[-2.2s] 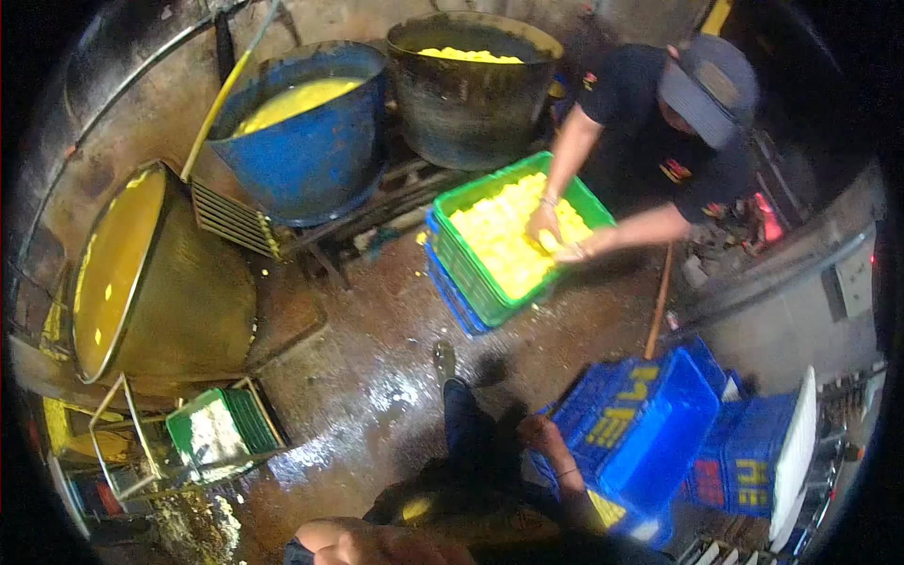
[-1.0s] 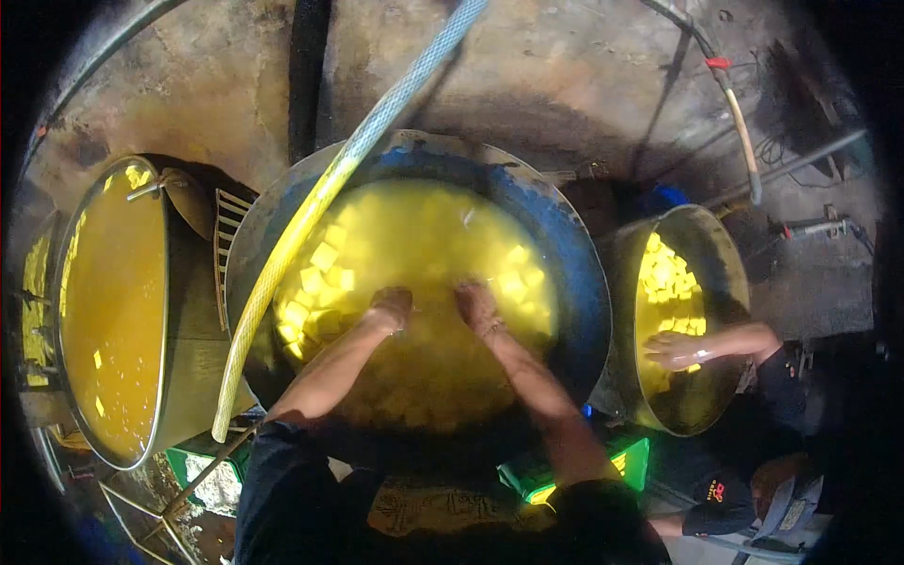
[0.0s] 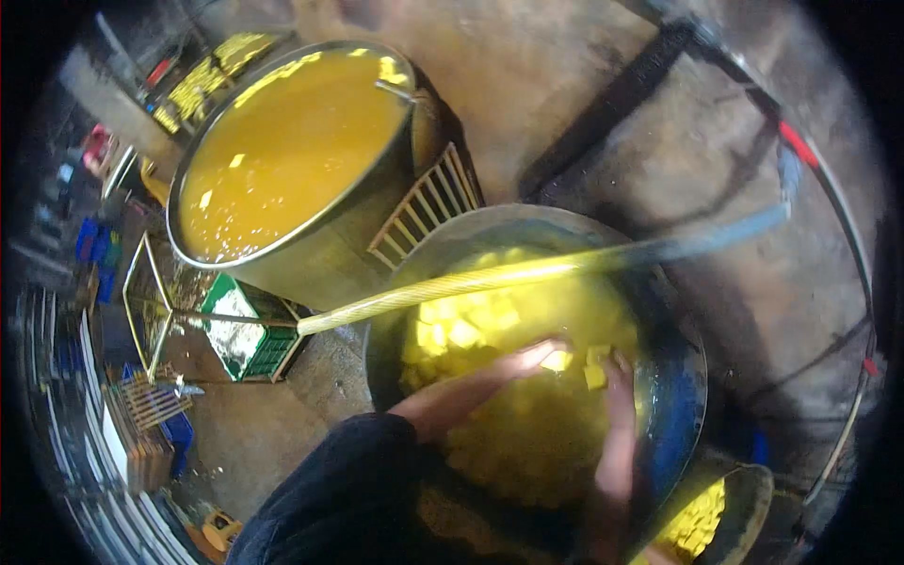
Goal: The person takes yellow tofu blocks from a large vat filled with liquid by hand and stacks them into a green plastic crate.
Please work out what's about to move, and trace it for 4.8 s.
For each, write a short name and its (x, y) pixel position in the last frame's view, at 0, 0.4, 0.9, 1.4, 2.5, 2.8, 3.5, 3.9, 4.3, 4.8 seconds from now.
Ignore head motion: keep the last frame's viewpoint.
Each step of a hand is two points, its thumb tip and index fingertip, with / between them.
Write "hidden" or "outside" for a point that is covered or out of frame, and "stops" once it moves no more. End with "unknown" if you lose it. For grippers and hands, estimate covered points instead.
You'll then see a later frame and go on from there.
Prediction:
stack of yellow tofu blocks: (576, 363) (557, 357) (580, 361) (584, 364) (616, 497) outside outside hidden hidden hidden
left hand: (559, 360)/(570, 351) (556, 330)/(568, 331) (575, 329)/(582, 328) (582, 348)/(591, 344) (636, 462)/(645, 475) outside outside outside (535, 442)/(549, 442) (518, 413)/(530, 407)
right hand: (602, 361)/(602, 351) (564, 354)/(574, 347) (575, 360)/(589, 345) (588, 362)/(595, 353) (597, 515)/(638, 502) outside outside outside (554, 531)/(569, 524) (545, 436)/(549, 422)

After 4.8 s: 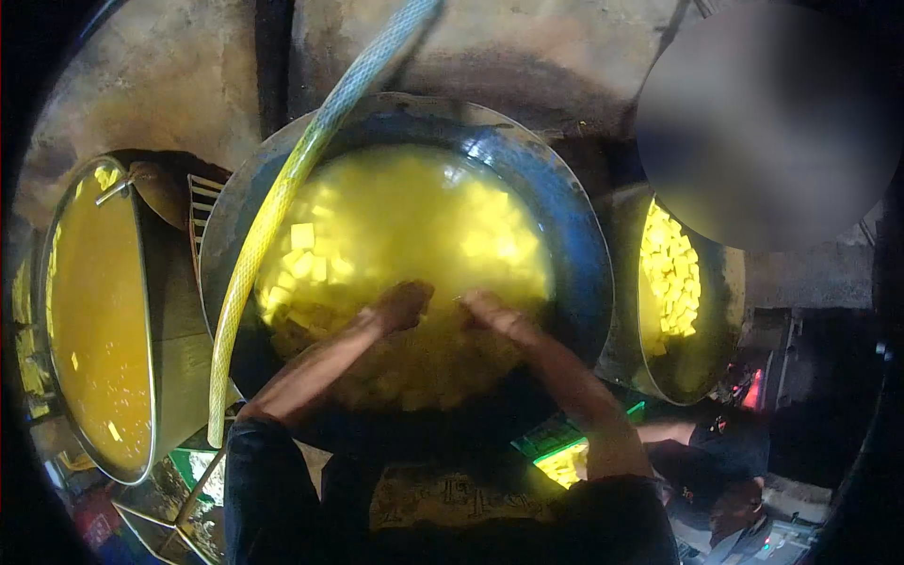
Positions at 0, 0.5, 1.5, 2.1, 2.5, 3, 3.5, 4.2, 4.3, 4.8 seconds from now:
stack of yellow tofu blocks: hidden hidden (403, 218) (368, 233) (435, 233) (676, 452) (586, 495) (582, 457) (576, 454) hidden
left hand: (418, 313)/(424, 299) (450, 270)/(447, 256) (386, 210)/(403, 201) (347, 220)/(363, 205) (411, 215)/(431, 206) (690, 400)/(694, 405) (573, 466)/(579, 457) (555, 466)/(567, 454) (557, 469)/(569, 458) (580, 411)/(591, 400)
right hand: (466, 305)/(457, 291) (415, 171)/(426, 167) (395, 226)/(398, 201) (403, 167)/(403, 164) (474, 251)/(473, 232) (665, 476)/(682, 439) (593, 496)/(587, 487) (588, 449)/(589, 452) (580, 450)/(579, 450) (607, 450)/(613, 444)

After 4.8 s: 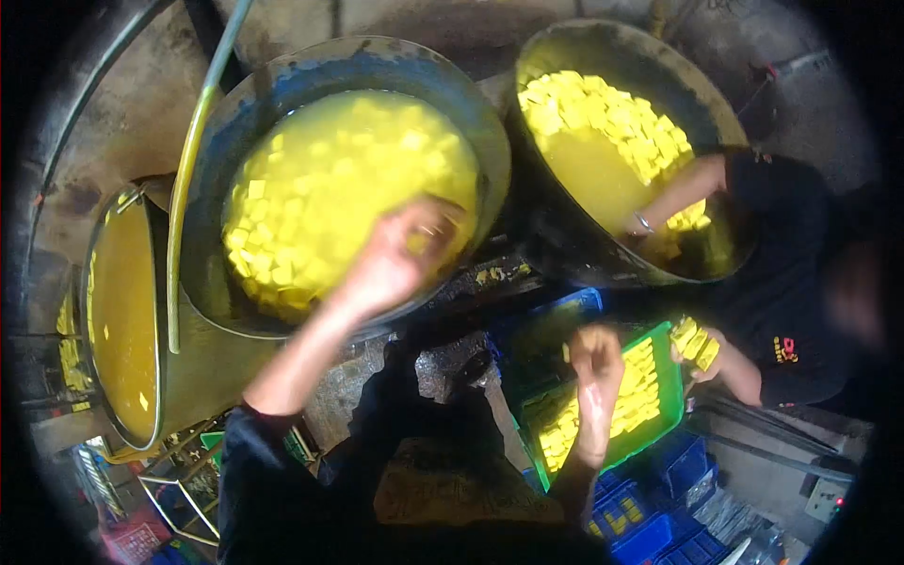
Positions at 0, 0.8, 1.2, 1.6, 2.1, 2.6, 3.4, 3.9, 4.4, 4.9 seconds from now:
stack of yellow tofu blocks: hidden hidden hidden (340, 169) (326, 145) (296, 155) (349, 133) (639, 452) (609, 462) (607, 433)
left hand: (451, 250)/(462, 232) (364, 254)/(365, 250) (357, 181)/(361, 166) (338, 175)/(345, 160) (318, 139)/(334, 131) (281, 147)/(290, 135) (349, 116)/(365, 107) (655, 375)/(648, 384) (578, 447)/(585, 437) (587, 459)/(593, 444)
right hand: (567, 347)/(576, 338) (399, 226)/(400, 228) (338, 133)/(347, 125) (364, 140)/(365, 135) (316, 146)/(325, 132) (312, 130)/(330, 121) (336, 160)/(337, 95) (646, 462)/(647, 421) (632, 466)/(625, 455) (618, 417)/(610, 421)

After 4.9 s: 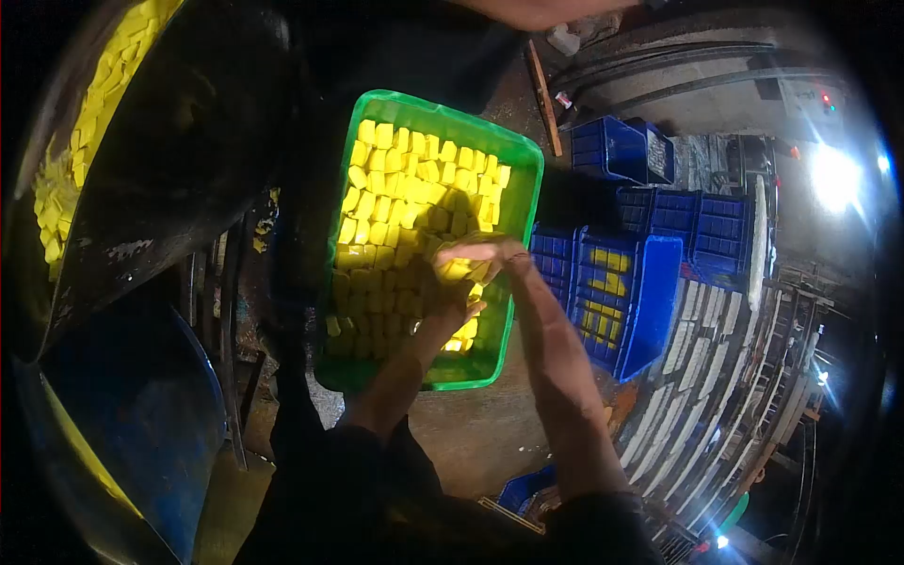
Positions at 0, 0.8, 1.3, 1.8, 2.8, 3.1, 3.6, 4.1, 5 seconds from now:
stack of yellow tofu blocks: hidden hidden hidden hidden (61, 442) (63, 441) (81, 450) (90, 428) (207, 512)
left hand: (482, 307)/(471, 283) (419, 377)/(419, 353) (100, 470)/(88, 454) (154, 441)/(153, 430) (98, 413)/(93, 408) (69, 445)/(64, 437) (80, 459)/(71, 444) (89, 439)/(82, 420) unknown
right hand: (437, 257)/(447, 256) (412, 257)/(436, 232) (152, 467)/(136, 449) (131, 423)/(130, 409) (63, 447)/(60, 440) (63, 456)/(58, 442) (78, 458)/(72, 449) (73, 458)/(71, 457) (207, 535)/(191, 470)

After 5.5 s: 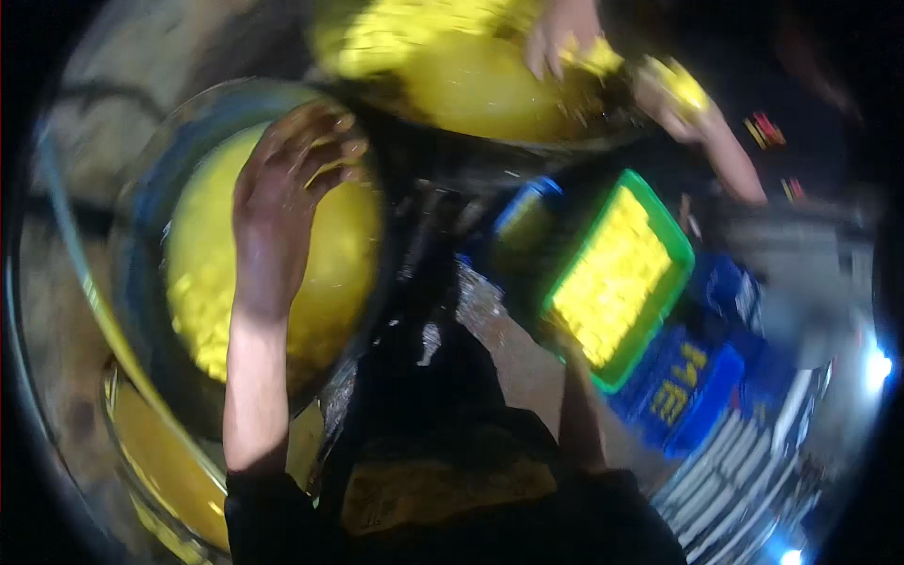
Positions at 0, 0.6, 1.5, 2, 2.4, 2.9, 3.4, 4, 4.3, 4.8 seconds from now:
stack of yellow tofu blocks: hidden hidden hidden (220, 220) (206, 233) (162, 276) (212, 206) (618, 344) (584, 347) hidden
left hand: (284, 143)/(325, 111) (346, 271)/(342, 265) (263, 232)/(259, 218) (215, 221)/(218, 211) (195, 230)/(197, 212) (151, 287)/(149, 270) (202, 189)/(217, 168) (625, 253)/(612, 243) (608, 225)/(601, 214) (300, 292)/(287, 273)
right hand: (545, 316)/(556, 309) (305, 264)/(298, 245) (260, 187)/(258, 179) (202, 224)/(205, 208) (184, 227)/(194, 207) (222, 238)/(215, 233) (212, 242)/(183, 181) (630, 331)/(619, 329) (571, 346)/(590, 341) (459, 259)/(464, 215)

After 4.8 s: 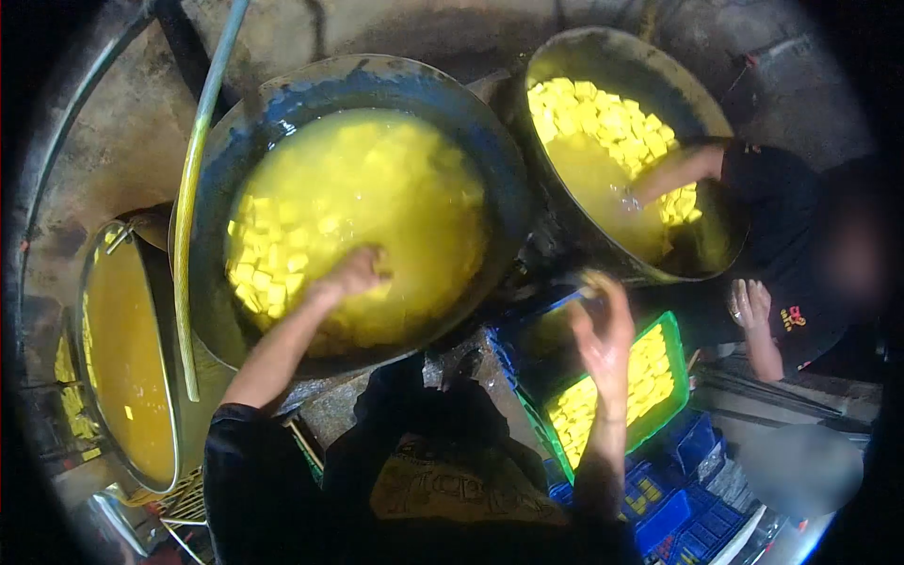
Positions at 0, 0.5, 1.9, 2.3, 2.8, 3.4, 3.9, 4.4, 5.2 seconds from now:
stack of yellow tofu blocks: hidden hidden (313, 180) (313, 189) (266, 209) (387, 169) (615, 407) (569, 399) hidden
left hand: (392, 275)/(383, 253) (379, 288)/(384, 270) (299, 171)/(309, 162) (290, 180)/(301, 168) (251, 200)/(257, 186) (372, 130)/(407, 122) (658, 311)/(642, 305) (548, 168)/(553, 160) (361, 270)/(363, 262)
right hand: (567, 314)/(585, 286) (416, 262)/(424, 246) (307, 176)/(316, 169) (297, 177)/(305, 161) (305, 162)/(295, 152) (376, 199)/(384, 125) (635, 400)/(625, 390) (550, 396)/(567, 389) (406, 238)/(417, 226)

